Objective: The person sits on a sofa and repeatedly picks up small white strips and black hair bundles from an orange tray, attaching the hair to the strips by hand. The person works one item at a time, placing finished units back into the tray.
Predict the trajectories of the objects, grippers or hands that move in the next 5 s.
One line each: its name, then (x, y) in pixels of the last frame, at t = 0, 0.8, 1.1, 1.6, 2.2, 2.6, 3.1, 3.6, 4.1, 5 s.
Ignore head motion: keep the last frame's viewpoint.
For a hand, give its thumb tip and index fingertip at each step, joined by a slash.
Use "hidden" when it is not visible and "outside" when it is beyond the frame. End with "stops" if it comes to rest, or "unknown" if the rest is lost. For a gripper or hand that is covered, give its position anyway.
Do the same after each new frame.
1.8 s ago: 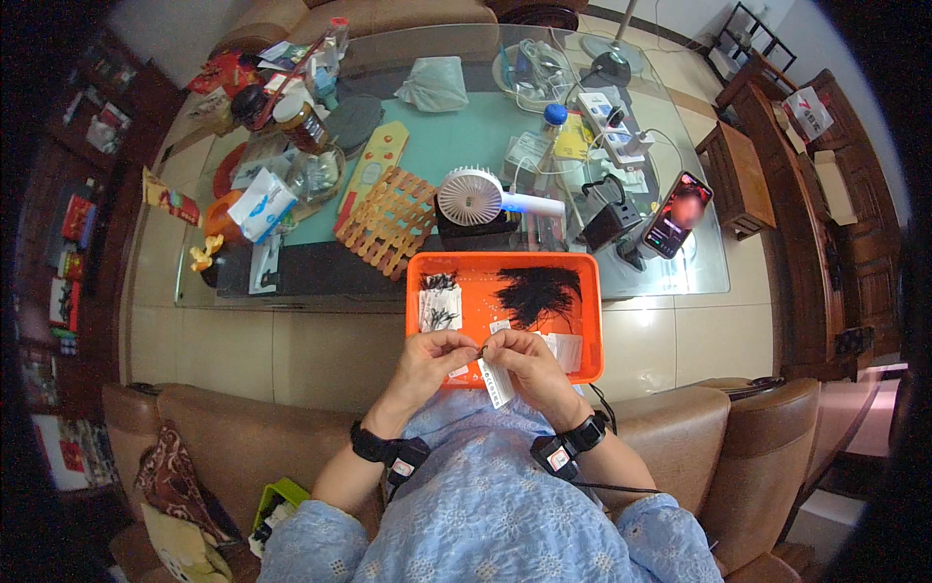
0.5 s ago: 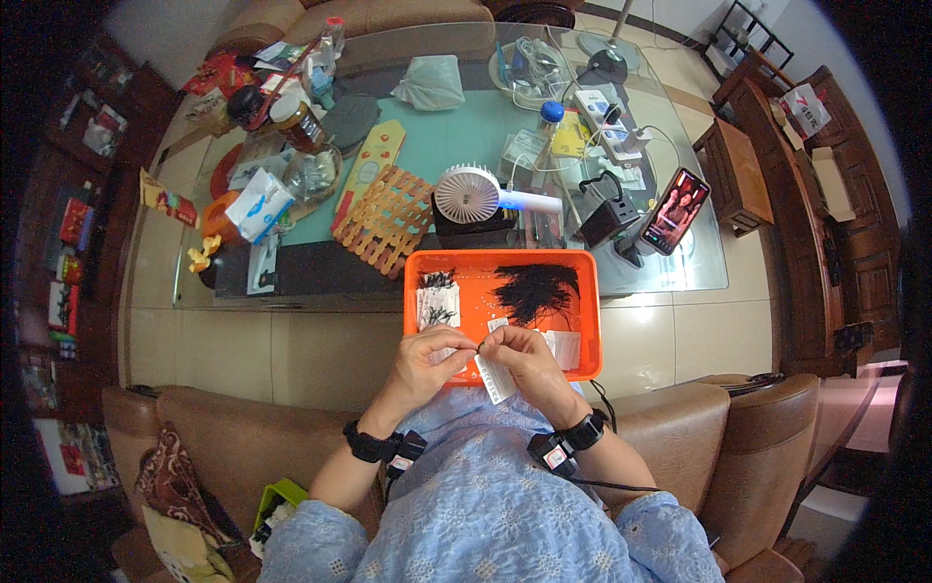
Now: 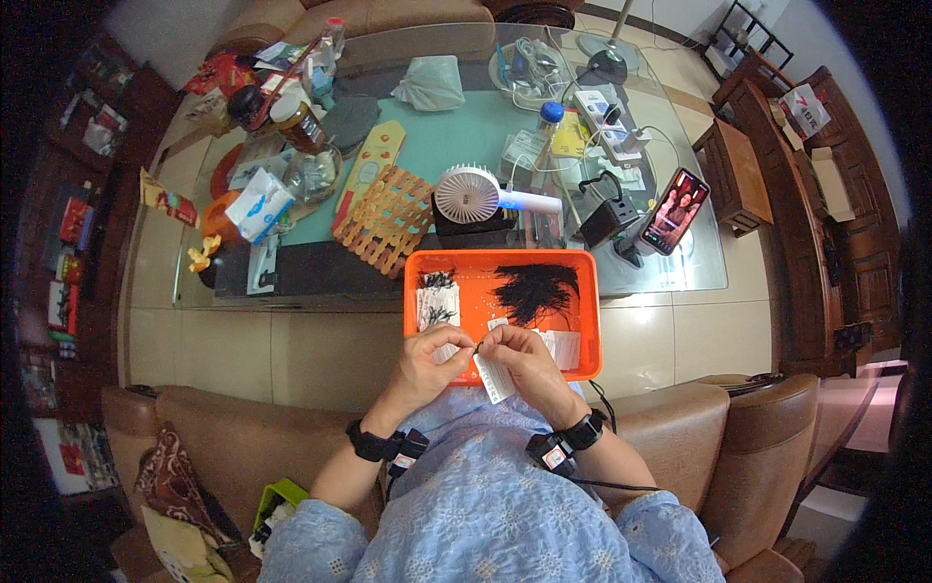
white paper tag: (495, 379) (493, 379) (493, 375) (491, 373) (479, 377) (477, 380) (466, 387) (478, 394) (480, 392) hidden
left hand: (468, 351)/(468, 347) (473, 353)/(472, 350) (471, 350)/(471, 348) (476, 346)/(480, 343) (471, 351)/(474, 340) (472, 352)/(474, 344) (472, 356)/(467, 329) (479, 367)/(474, 337) (480, 369)/(476, 341) (492, 347)/(481, 317)
right hand: (485, 350)/(484, 352) (484, 351)/(483, 354) (484, 349)/(483, 350) (485, 351)/(488, 349) (496, 344)/(493, 342) (486, 354)/(484, 348) (490, 348)/(491, 349) (495, 347)/(494, 345) (486, 355)/(484, 358) (525, 319)/(521, 312)

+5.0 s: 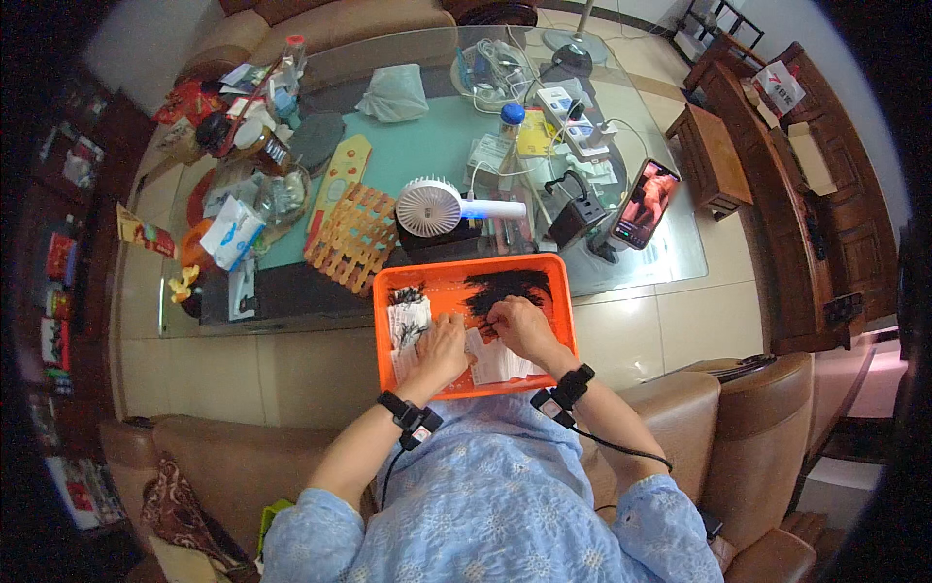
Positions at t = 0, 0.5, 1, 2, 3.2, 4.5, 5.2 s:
white paper tag: hidden hidden (463, 340) (454, 357) (455, 367) (451, 357) (453, 356)
black string loop: (485, 326) (481, 313) (488, 327) (472, 347) (466, 356) (469, 350) (472, 349)
left hand: (470, 356)/(456, 327) (464, 353)/(454, 326) (452, 332)/(447, 322) (456, 356)/(456, 351) (450, 370)/(458, 364) (450, 360)/(441, 332) (448, 358)/(439, 330)
right hand: (499, 326)/(495, 320) (487, 320)/(484, 310) (490, 330)/(490, 324) (470, 351)/(474, 340) (463, 368)/(467, 351) (473, 361)/(475, 342) (474, 353)/(475, 337)

